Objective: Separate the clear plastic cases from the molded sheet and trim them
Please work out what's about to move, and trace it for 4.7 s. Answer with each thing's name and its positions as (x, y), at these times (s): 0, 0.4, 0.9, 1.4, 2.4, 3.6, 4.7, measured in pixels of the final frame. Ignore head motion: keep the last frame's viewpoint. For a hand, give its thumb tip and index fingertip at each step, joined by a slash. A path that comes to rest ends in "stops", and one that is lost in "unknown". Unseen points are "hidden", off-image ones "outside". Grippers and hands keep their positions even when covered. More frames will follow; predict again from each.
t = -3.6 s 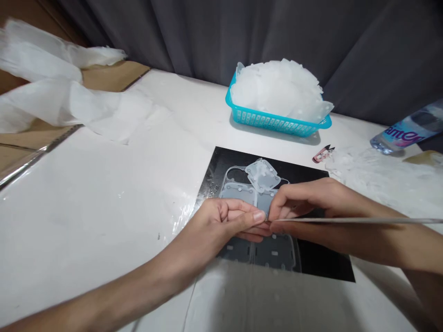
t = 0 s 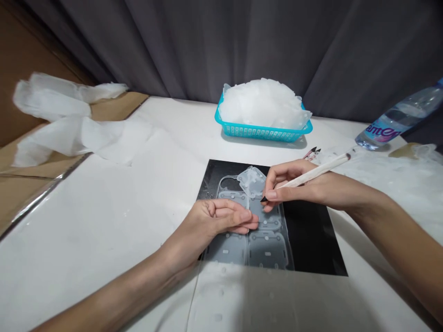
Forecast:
white-handled craft knife: (306, 177) (317, 186) (319, 216) (286, 242) (281, 244) (278, 249) (273, 252)
left hand: (257, 211)/(253, 219) (248, 201)/(256, 212) (231, 191)/(241, 198) (226, 188)/(228, 194) (234, 196)/(235, 202) (233, 201)/(234, 204) (231, 192)/(229, 201)
right hand: (265, 199)/(270, 200) (265, 206)/(267, 202) (250, 202)/(255, 205) (246, 216)/(245, 218) (249, 218)/(248, 220) (249, 218)/(247, 216) (243, 223)/(233, 215)

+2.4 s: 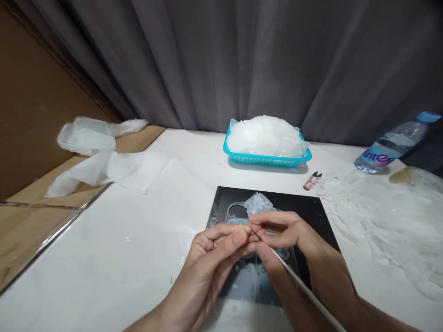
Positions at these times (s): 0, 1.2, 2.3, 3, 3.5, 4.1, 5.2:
white-handled craft knife: (296, 279) (294, 284) (289, 286) (288, 285) (294, 288) (283, 281) (301, 279)
left hand: (250, 228)/(251, 234) (249, 233)/(249, 235) (249, 227)/(246, 233) (252, 234)/(249, 237) (250, 234)/(250, 235) (252, 232)/(253, 233) (245, 215)/(248, 228)
right hand: (264, 251)/(264, 253) (265, 250)/(263, 249) (259, 255)/(250, 247) (260, 252)/(254, 254) (269, 256)/(267, 258) (265, 250)/(262, 252) (275, 234)/(274, 236)

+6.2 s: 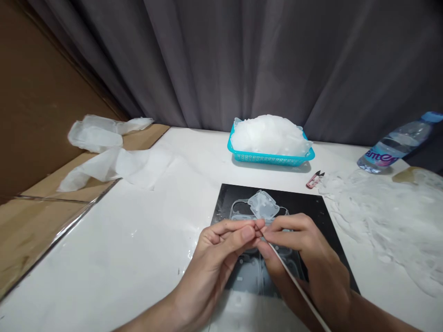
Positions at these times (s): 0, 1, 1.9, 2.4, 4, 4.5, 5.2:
white-handled craft knife: (292, 277) (297, 278) (306, 229) (296, 229) (278, 209) (276, 240) (306, 250)
left hand: (254, 228)/(253, 227) (259, 226)/(258, 226) (230, 195)/(236, 220) (244, 194)/(247, 210) unknown
right hand: (266, 243)/(268, 243) (266, 240)/(268, 237) (284, 194)/(278, 196) (278, 193)/(271, 198) (276, 189)/(268, 192) (271, 209)/(263, 209) (288, 216)/(285, 224)

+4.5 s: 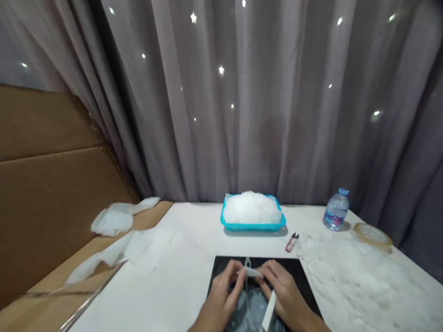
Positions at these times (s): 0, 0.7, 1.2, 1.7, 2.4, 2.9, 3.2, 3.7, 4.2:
white-handled craft knife: (269, 309) (291, 314) (290, 312) (294, 308) (292, 320) (290, 326) (287, 329) outside (297, 319)
clear plastic case: (253, 273) (257, 276) (269, 276) (268, 273) (265, 280) (266, 284) (265, 292) (266, 273) (266, 273)
left hand: (245, 272)/(245, 277) (253, 272)/(246, 267) (235, 253)/(236, 270) (241, 260)/(237, 263) (240, 253)/(246, 270) (251, 271)/(253, 277) (254, 275)/(256, 280) (259, 277)/(262, 281) (261, 280)/(254, 282)
right hand: (262, 276)/(257, 277) (274, 281)/(273, 290) (274, 278)/(275, 296) (278, 275)/(275, 287) (276, 284)/(268, 291) (275, 290)/(271, 294) (275, 292)/(270, 295) (282, 305)/(274, 285) (282, 300)/(277, 287)

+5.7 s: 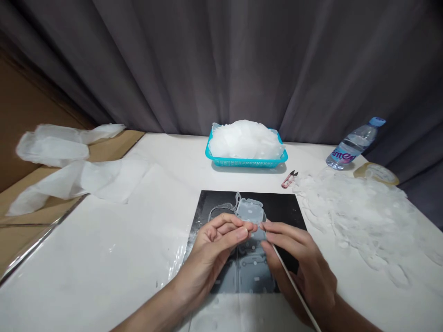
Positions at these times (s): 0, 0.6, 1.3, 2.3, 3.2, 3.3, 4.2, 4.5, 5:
white-handled craft knife: (289, 276) (281, 281) (280, 284) (273, 283) stops
left hand: (248, 228)/(242, 227) (250, 236)/(247, 233) (253, 243)/(248, 238) (251, 242)/(250, 233) (248, 238)/(248, 234) (248, 241)/(248, 234) (245, 234)/(247, 230) (246, 235)/(247, 231) (248, 239)/(249, 234)
right hand: (270, 245)/(266, 237) (266, 253)/(262, 250) (267, 256)/(261, 251) (261, 252)/(256, 252) stops

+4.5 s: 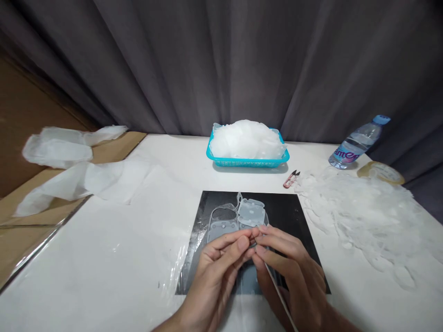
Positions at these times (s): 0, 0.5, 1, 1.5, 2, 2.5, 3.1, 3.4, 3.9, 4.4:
white-handled craft knife: (274, 284) (275, 283) (274, 277) (279, 274) (273, 275) (282, 258) (263, 228) (264, 240) (267, 287) (280, 259)
clear plastic case: (251, 213) (251, 213) (251, 213) (251, 213) (251, 213) (251, 213) (251, 213) (246, 220) (243, 226) (246, 228)
left hand: (247, 236)/(249, 232) (250, 240)/(250, 235) (251, 242)/(250, 234) (247, 233)/(250, 229) (240, 221)/(233, 236) (231, 208)/(231, 220) (239, 214)/(235, 226) (243, 217)/(237, 228) (246, 226)/(248, 219) (246, 223)/(243, 223)
right hand: (264, 257)/(257, 256) (263, 253)/(258, 255) (264, 252)/(258, 251) (267, 248)/(262, 245) (262, 250)/(254, 243) (273, 218)/(265, 216) (257, 219)/(260, 207) (261, 218)/(258, 219) (255, 251)/(249, 246) (266, 224)/(265, 227)

